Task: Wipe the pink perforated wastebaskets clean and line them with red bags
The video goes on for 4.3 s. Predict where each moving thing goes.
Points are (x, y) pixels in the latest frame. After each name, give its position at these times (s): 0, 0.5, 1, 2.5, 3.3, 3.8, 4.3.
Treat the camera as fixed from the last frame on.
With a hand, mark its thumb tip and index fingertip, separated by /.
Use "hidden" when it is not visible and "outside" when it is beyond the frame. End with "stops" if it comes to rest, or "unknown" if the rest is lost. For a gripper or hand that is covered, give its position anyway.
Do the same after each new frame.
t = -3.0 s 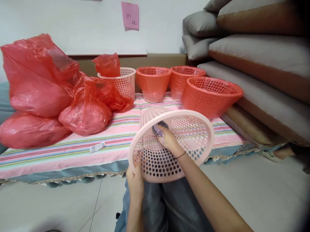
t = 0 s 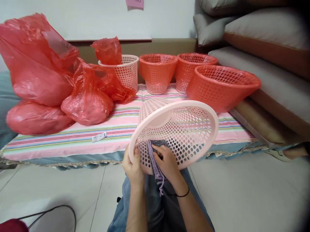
pink perforated wastebasket: (172, 135) (171, 136) (169, 135) (162, 136) (173, 134) (170, 134) (168, 135)
gray and purple cleaning cloth: (157, 157) (155, 158) (157, 157) (152, 148) (156, 127) (153, 142) (163, 163)
left hand: (136, 148)/(135, 141) (135, 148)/(134, 142) (133, 147)/(131, 141) (128, 148)/(126, 142) (137, 147)/(134, 138) unknown
right hand: (154, 152)/(151, 145) (148, 159)/(148, 143) (160, 177)/(149, 155) (151, 159)/(144, 149) (152, 131)/(149, 125) (155, 149)/(147, 141) (163, 170)/(157, 155)

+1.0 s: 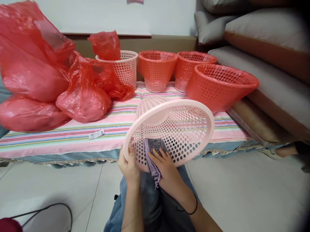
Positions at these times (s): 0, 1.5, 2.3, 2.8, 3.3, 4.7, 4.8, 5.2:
pink perforated wastebasket: (168, 133) (160, 134) (172, 132) (169, 132) (166, 133) (160, 102) (162, 103) (160, 99)
gray and purple cleaning cloth: (155, 155) (150, 146) (154, 125) (151, 140) (161, 161) (158, 101) (159, 100) (154, 107)
right hand: (158, 175)/(147, 152) (149, 157)/(142, 146) (150, 129)/(147, 123) (153, 147)/(145, 139) (160, 167)/(155, 153) (158, 98)/(157, 95) (157, 99)/(158, 95) (150, 115)/(150, 108)

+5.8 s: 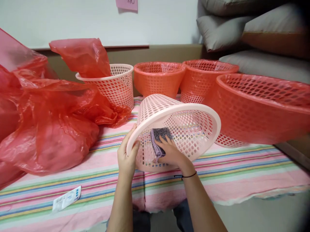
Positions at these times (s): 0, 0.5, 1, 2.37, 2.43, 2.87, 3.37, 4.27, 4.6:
gray and purple cleaning cloth: (161, 140) (162, 142) (163, 144) (160, 140) (160, 140) (163, 140) (171, 145) (169, 136) (154, 147)
left hand: (139, 138)/(137, 132) (140, 139)/(138, 131) (142, 140)/(138, 128) (142, 139)/(139, 130) (143, 139)/(140, 130) (146, 146)/(139, 138) (178, 153)/(167, 127) (142, 138)/(129, 128) (137, 135)/(136, 133)
right hand: (154, 162)/(155, 140) (160, 145)/(156, 139) (152, 143)/(155, 132) (157, 142)/(159, 136) (155, 144)/(159, 136) (163, 136)/(161, 136) (170, 138)/(165, 141) (164, 134)/(165, 129) (149, 147)/(146, 144)

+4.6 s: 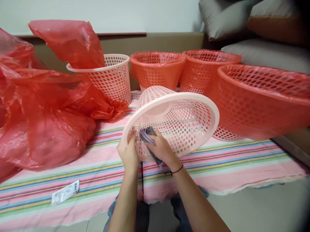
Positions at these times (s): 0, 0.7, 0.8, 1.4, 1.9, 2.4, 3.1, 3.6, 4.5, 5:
pink perforated wastebasket: (170, 123) (172, 121) (170, 120) (171, 120) (172, 121) (171, 120) (172, 120) (170, 119) (193, 145) (164, 116)
gray and purple cleaning cloth: (151, 142) (156, 140) (155, 139) (159, 137) (159, 136) (159, 136) (158, 134) (154, 148) (164, 139) (149, 146)
left hand: (134, 129)/(133, 127) (138, 129)/(135, 126) (136, 130)/(134, 126) (137, 129)/(134, 123) (136, 129)/(136, 123) (138, 129)/(136, 121) (139, 129)/(136, 122) (133, 130)/(133, 127) (135, 142)/(137, 140) (131, 130)/(124, 127)
right hand: (146, 142)/(143, 139) (153, 140)/(151, 135) (152, 137)/(150, 132) (163, 132)/(158, 124) (152, 135)/(155, 126) (151, 136)/(158, 127) (159, 133)/(157, 122) (152, 143)/(147, 139) (161, 135)/(160, 128) (148, 142)/(142, 130)

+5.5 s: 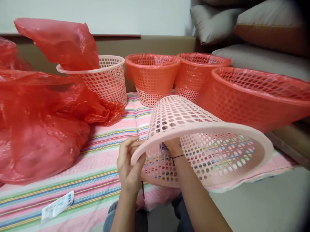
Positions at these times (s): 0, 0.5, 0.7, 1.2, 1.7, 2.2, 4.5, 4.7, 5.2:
pink perforated wastebasket: (195, 142) (182, 134) (178, 132) (197, 177) outside outside hidden outside outside
gray and purple cleaning cloth: (165, 146) (159, 151) (159, 165) (182, 210) (159, 176) outside (161, 179) (166, 189) outside
left hand: (145, 150)/(137, 138) (136, 139)/(138, 137) (137, 138)/(137, 135) (136, 192)/(132, 173) outside outside unknown
right hand: (161, 130)/(160, 124) (156, 146)/(150, 136) (159, 163)/(148, 150) (182, 204)/(162, 182) (154, 179)/(151, 162) outside (155, 180)/(150, 168) (155, 187)/(152, 171) outside

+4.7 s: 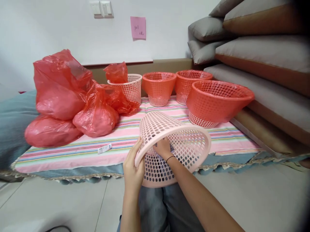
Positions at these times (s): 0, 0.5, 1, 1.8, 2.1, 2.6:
pink perforated wastebasket: (170, 150) (166, 149) (171, 151) (169, 143) (171, 143) (170, 146)
gray and purple cleaning cloth: (160, 148) (166, 193) (158, 143) (175, 184) (162, 144) (158, 147)
left hand: (143, 153)/(143, 140) (138, 157)/(136, 148) (139, 161)/(136, 154) (141, 158)/(134, 151) (148, 163)/(138, 156) (138, 153)/(134, 145)
right hand: (154, 145)/(153, 139) (173, 207)/(160, 185) (156, 143)/(154, 135) (179, 189)/(167, 173) (161, 143)/(158, 136) (157, 151)/(156, 144)

